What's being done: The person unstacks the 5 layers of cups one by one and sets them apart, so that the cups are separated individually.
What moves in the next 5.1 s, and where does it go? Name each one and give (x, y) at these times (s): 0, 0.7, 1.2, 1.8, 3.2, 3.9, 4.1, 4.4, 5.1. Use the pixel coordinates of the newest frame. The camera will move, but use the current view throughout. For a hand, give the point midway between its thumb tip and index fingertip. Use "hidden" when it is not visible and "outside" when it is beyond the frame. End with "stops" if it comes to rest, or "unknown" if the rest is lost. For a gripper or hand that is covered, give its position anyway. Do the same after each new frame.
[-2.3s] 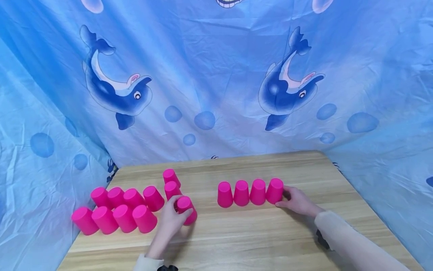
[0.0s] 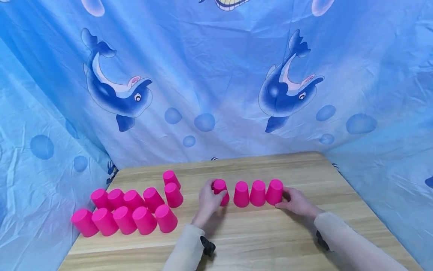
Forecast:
pink plastic cup: (221, 192) (191, 178) (190, 177) hidden (193, 179) stops
pink plastic cup: (242, 194) (242, 194) (242, 194) (242, 194) (221, 195) (191, 199) stops
left hand: (217, 187) (187, 177) (185, 175) (193, 169) (219, 191) (187, 196) (186, 195) (186, 189) (234, 182)

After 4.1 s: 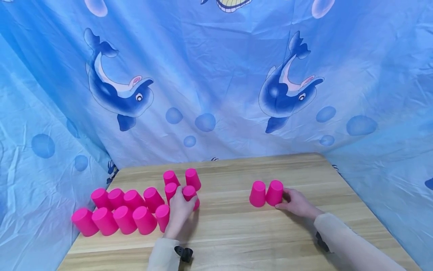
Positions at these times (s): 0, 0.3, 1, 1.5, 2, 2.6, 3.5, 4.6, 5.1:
pink plastic cup: (258, 193) (258, 193) (258, 193) (259, 194) (257, 195) (230, 202) (193, 214) stops
pink plastic cup: (275, 193) (275, 193) (275, 193) (275, 193) (275, 193) (275, 193) (274, 193) (247, 185) (226, 181)
left hand: (186, 194) (187, 189) (234, 182) (258, 190) (257, 192) (229, 198) (187, 212) stops
right hand: (272, 200) (272, 199) (272, 200) (272, 200) (272, 199) (272, 200) (272, 200) (245, 191) (224, 188)

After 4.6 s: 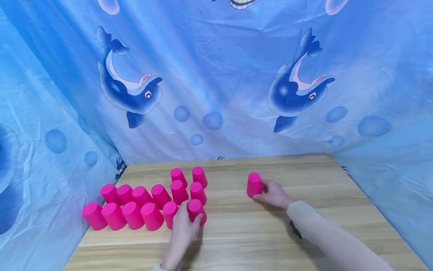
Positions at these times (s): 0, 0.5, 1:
pink plastic cup: (254, 185) (233, 180) (222, 178)
right hand: (252, 191) (231, 187) (220, 184)

